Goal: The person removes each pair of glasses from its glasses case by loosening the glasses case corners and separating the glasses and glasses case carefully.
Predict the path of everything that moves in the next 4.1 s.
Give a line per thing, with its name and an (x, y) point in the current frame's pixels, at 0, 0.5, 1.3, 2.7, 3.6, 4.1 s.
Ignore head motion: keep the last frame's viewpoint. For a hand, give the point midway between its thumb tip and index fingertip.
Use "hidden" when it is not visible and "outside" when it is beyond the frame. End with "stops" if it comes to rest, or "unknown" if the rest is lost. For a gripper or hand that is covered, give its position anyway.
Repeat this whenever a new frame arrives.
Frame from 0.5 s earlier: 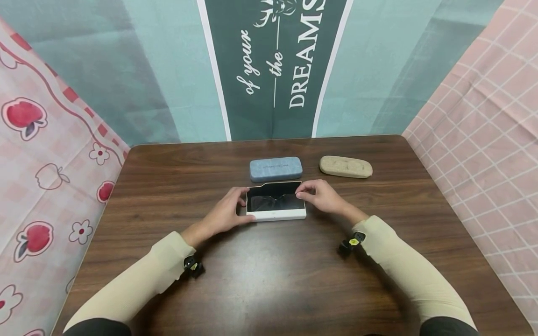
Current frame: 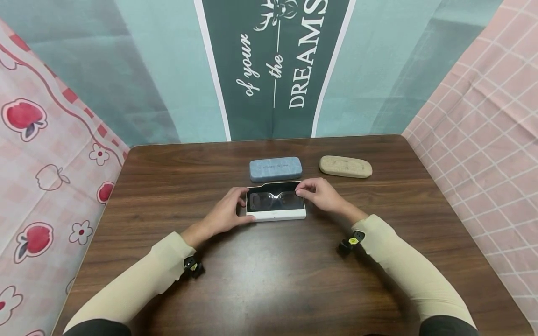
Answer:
brown sunglasses: (277, 200) (276, 195) (278, 206) (284, 231) stops
right hand: (302, 194) (302, 189) (304, 202) (310, 221) (307, 226) (311, 211)

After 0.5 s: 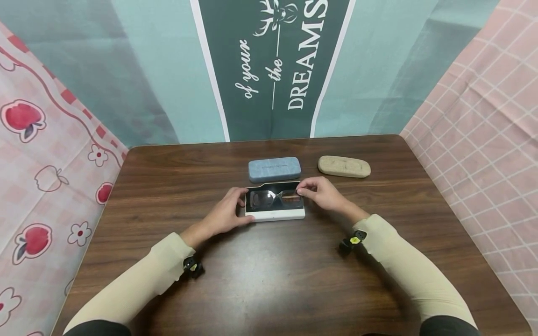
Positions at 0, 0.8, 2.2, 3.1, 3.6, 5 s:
brown sunglasses: (277, 198) (279, 208) (285, 234) stops
right hand: (303, 193) (306, 205) (312, 224) (309, 229) (312, 214) (309, 187)

